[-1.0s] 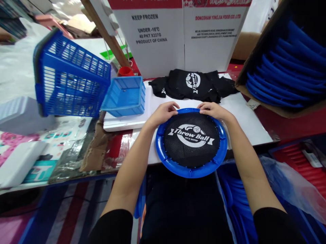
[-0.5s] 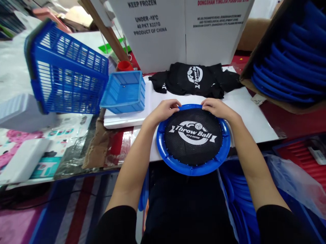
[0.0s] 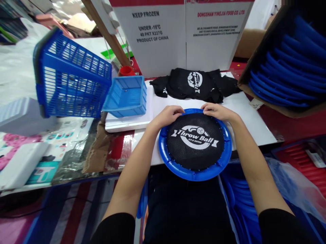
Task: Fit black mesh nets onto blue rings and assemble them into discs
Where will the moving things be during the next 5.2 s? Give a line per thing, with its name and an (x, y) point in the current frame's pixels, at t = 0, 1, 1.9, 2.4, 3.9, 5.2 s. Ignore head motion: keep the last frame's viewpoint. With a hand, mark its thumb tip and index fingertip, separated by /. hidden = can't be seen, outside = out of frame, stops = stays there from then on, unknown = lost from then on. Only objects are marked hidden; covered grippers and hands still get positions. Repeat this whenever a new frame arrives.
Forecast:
blue ring with black Throw Ball mesh: (195, 144) (197, 147) (193, 144) (194, 144) (195, 151) (195, 132)
left hand: (180, 113)/(185, 115) (192, 124)/(193, 121) (186, 111)/(190, 108) (186, 111)/(188, 108) (188, 116)/(193, 119) (186, 110)/(187, 107)
right hand: (203, 113)/(205, 115) (200, 122)/(195, 120) (198, 111)/(197, 113) (197, 112)/(197, 115) (197, 116)/(199, 118) (203, 107)/(201, 109)

